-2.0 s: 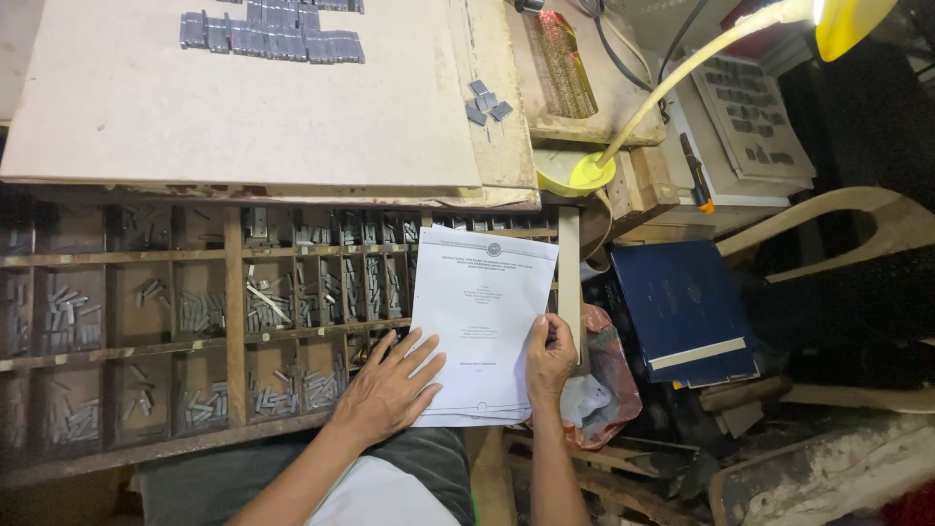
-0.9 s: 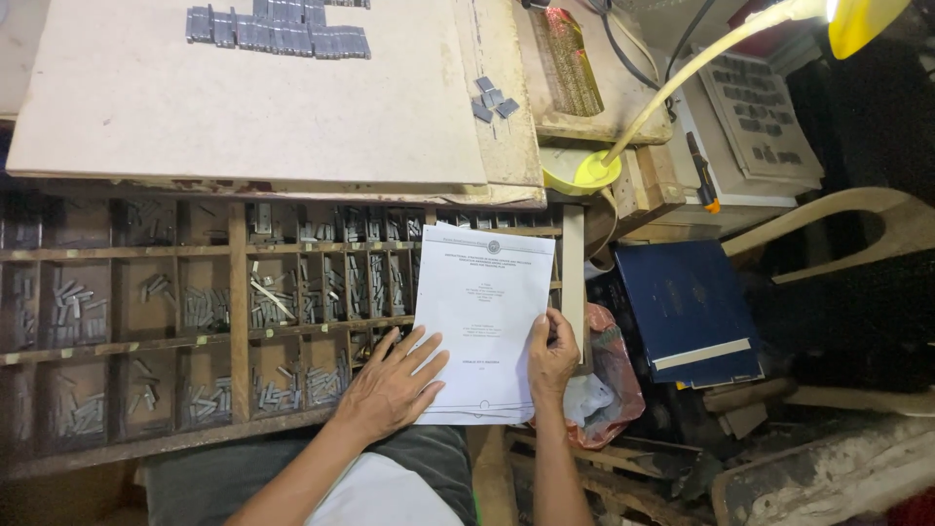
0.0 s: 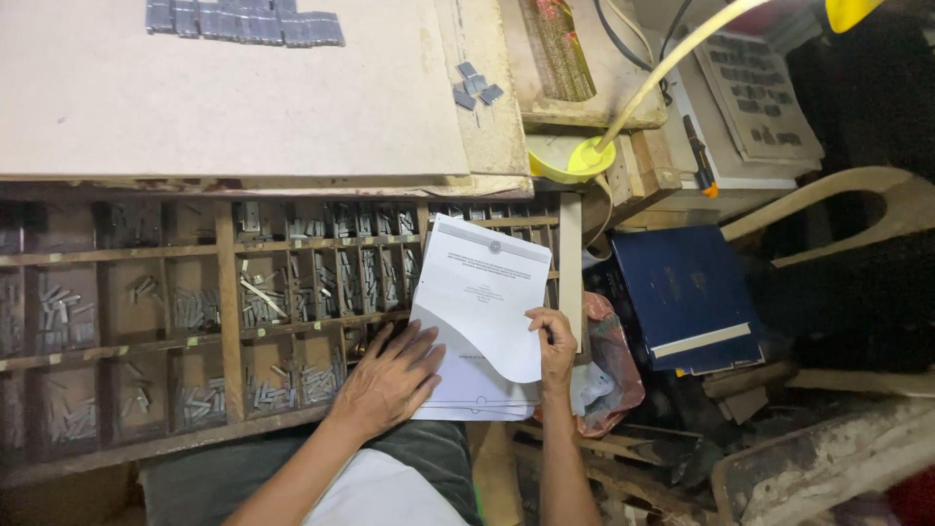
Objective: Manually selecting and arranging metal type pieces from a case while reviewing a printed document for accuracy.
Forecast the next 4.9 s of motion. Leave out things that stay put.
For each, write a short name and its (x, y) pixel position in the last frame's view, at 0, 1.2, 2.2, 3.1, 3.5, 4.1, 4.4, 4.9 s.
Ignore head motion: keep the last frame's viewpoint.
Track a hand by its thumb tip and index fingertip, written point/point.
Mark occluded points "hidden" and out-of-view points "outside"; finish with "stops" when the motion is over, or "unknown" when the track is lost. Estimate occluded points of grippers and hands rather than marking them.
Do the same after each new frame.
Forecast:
right hand: (539, 328)/(532, 331) (545, 323)/(530, 312) (449, 304)/(452, 280) (482, 305)/(490, 283) (492, 308)/(500, 286) (455, 304)/(462, 280) (478, 308)/(487, 285) (473, 314)/(482, 290)

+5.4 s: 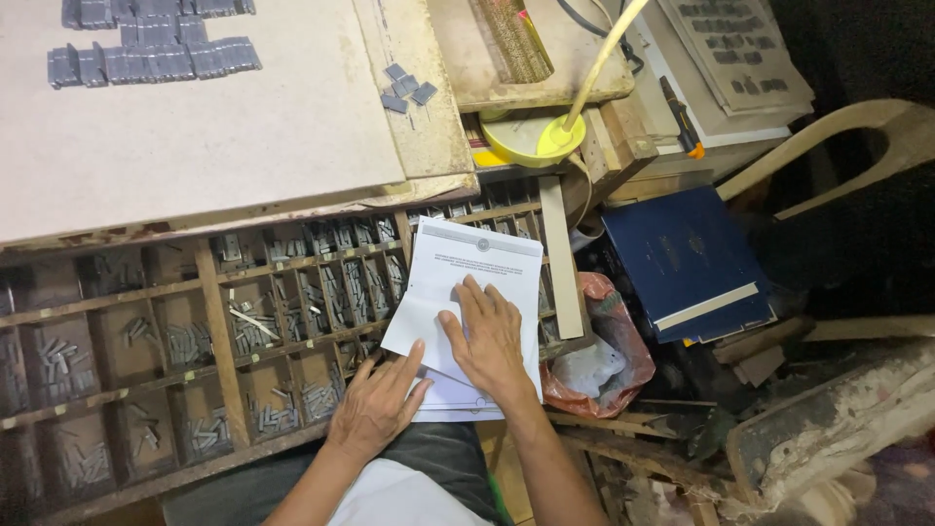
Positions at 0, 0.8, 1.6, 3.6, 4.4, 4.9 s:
stack of printed white pages: (470, 320) (468, 319) (478, 325) (436, 314) stops
left hand: (427, 380)/(420, 343) (426, 381)/(419, 344) (426, 384)/(428, 354) (440, 311)/(436, 297) (329, 390)/(315, 352) (325, 379)/(314, 350)
right hand: (446, 315)/(456, 288) (549, 358)/(541, 311) (521, 303)/(538, 298) (511, 290)/(518, 260) (180, 89)/(186, 53) (168, 88)/(184, 68)

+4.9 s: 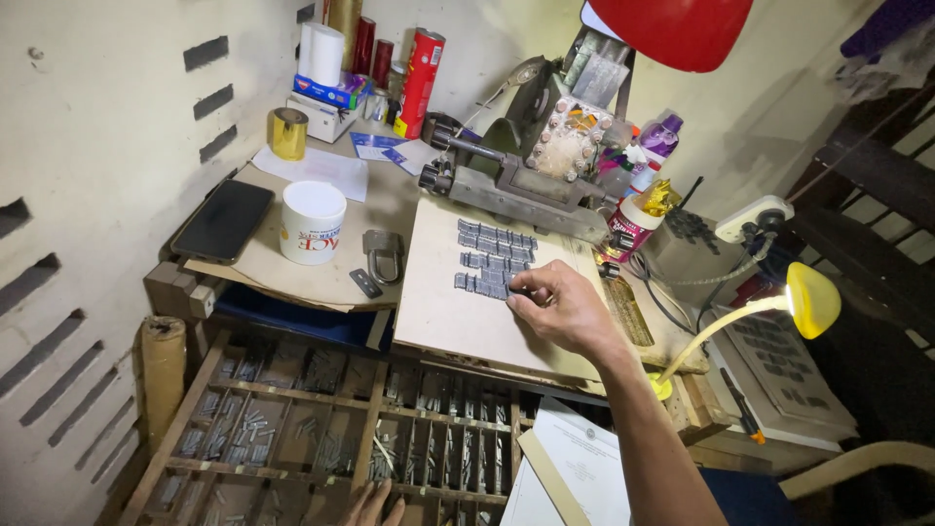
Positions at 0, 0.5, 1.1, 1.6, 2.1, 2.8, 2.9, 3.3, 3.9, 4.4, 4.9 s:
small bunch of metal type pieces: (517, 291) (522, 303) (533, 322) (509, 421) (483, 483) outside outside outside outside outside outside
left hand: outside/(408, 502) outside/(409, 499) (456, 503)/(448, 455) (497, 452)/(497, 398) outside/(427, 507) outside outside outside outside outside/(349, 515) outside/(366, 523)
right hand: (511, 301)/(510, 292) (524, 319)/(522, 317) (530, 334)/(532, 315) (514, 442)/(523, 424) outside/(451, 518) outside outside outside (412, 476)/(411, 471) (363, 485)/(355, 472) outside

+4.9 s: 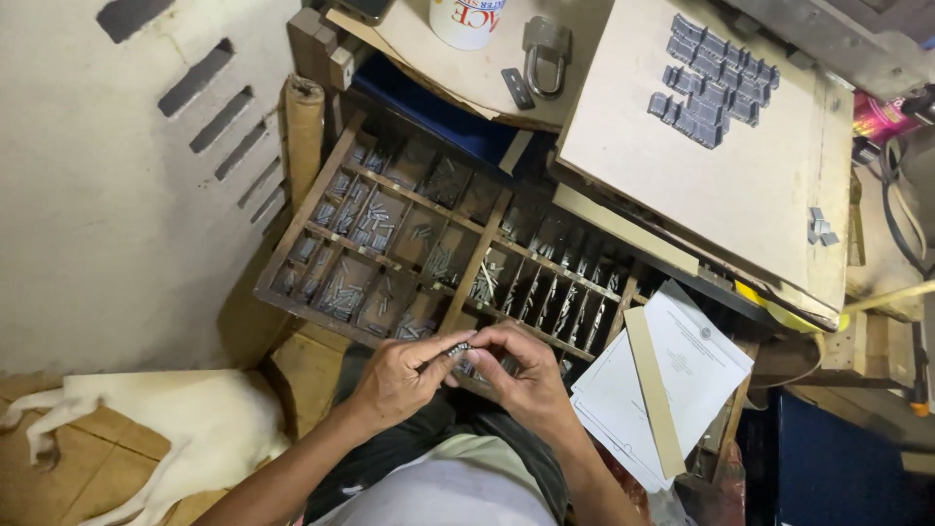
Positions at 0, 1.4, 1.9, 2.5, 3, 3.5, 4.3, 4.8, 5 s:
small bunch of metal type pieces: (456, 349) (456, 367) (414, 372) (384, 358) (421, 377) (404, 378) (434, 381) (432, 381) (439, 390)
left hand: (460, 359)/(471, 330) (456, 375)/(473, 345) (419, 379)/(433, 367) (389, 361)/(408, 344) (424, 386)/(435, 356) (418, 381)/(428, 361) (446, 388)/(458, 373) (446, 386)/(460, 371) (449, 392)/(466, 376)
right hand: (471, 354)/(467, 346) (464, 375)/(458, 361) (399, 284)/(395, 283) (450, 335)/(449, 336) (427, 387)/(420, 363) (497, 366)/(492, 365) (559, 329)/(582, 303) (532, 351)/(542, 338) (432, 329)/(431, 334)

